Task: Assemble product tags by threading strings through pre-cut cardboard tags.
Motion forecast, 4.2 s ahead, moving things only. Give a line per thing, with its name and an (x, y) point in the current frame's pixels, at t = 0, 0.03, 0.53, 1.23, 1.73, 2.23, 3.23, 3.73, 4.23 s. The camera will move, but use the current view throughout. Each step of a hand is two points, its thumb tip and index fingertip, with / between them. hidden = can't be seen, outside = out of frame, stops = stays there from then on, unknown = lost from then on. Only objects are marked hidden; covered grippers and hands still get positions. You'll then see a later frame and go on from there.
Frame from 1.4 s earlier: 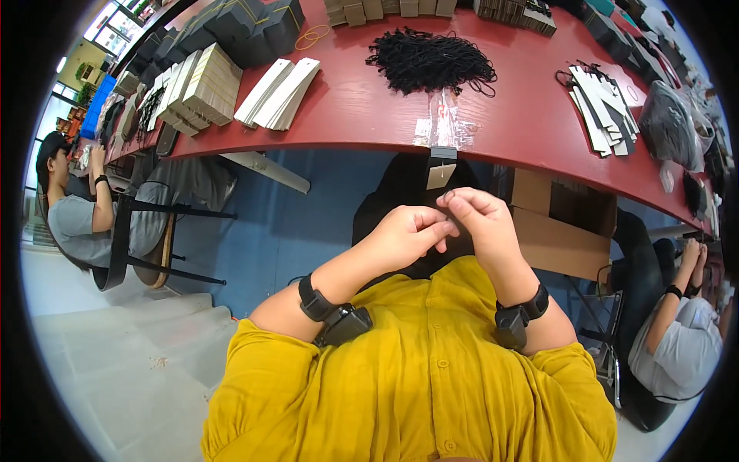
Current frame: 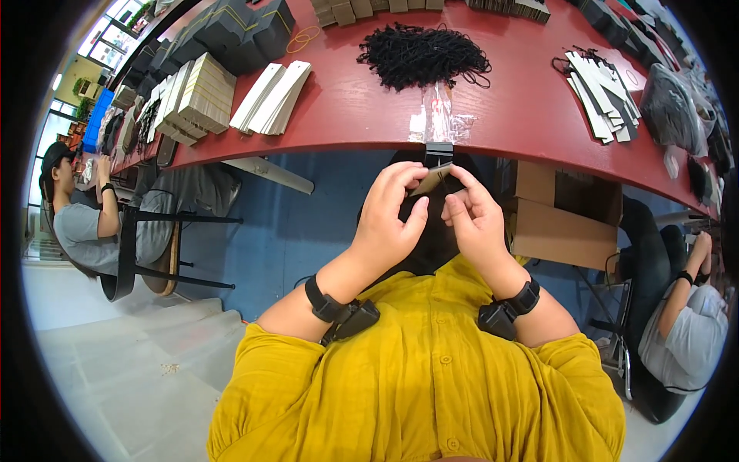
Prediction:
cardboard tag with punched hole: (431, 180) (426, 183) (444, 189) hidden hidden (492, 225) hidden hidden hidden
cardboard tag with punched hole: hidden hidden hidden hidden hidden hidden (423, 183) (439, 191) (440, 189)
thin black string: hidden hidden (437, 175) (449, 185) hidden hidden hidden hidden hidden
left hand: (422, 201)/(424, 165) (422, 198)/(423, 165) (433, 205)/(438, 196) (440, 209)/(451, 209) (444, 240)/(438, 234) (408, 181)/(404, 183) (429, 203)/(426, 184) (436, 193)/(440, 185) (437, 191)/(441, 181)
right hand: (447, 200)/(450, 166) (446, 199)/(449, 167) (440, 200)/(445, 217) (446, 216)/(457, 223) (440, 228)/(438, 243) (497, 243)/(508, 229) (437, 189)/(437, 178) (449, 187)/(451, 183) (450, 187)/(453, 184)

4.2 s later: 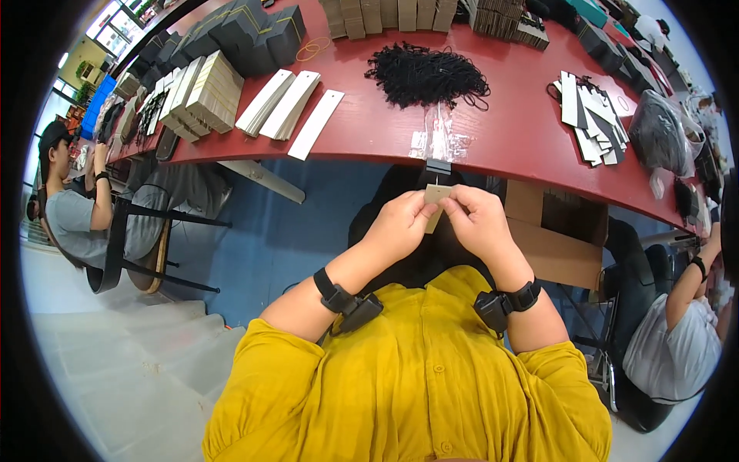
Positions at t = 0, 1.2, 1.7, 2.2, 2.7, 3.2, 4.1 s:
cardboard tag with punched hole: (435, 203) hidden (432, 184) (432, 184) (433, 187) (435, 190) hidden
thin black string: hidden hidden (456, 235) (437, 215) (439, 199) (443, 197) hidden
left hand: (432, 205)/(435, 197) (459, 193)/(470, 143) (423, 247)/(419, 252) (425, 259)/(420, 260) (425, 216)/(424, 170) (423, 220)/(424, 176) (463, 200)/(455, 193)
right hand: (446, 201)/(448, 200) (534, 115)/(525, 102) (488, 232)/(492, 234) (435, 190)/(446, 187) (442, 209)/(448, 175) (443, 207)/(449, 174) (477, 190)/(472, 204)

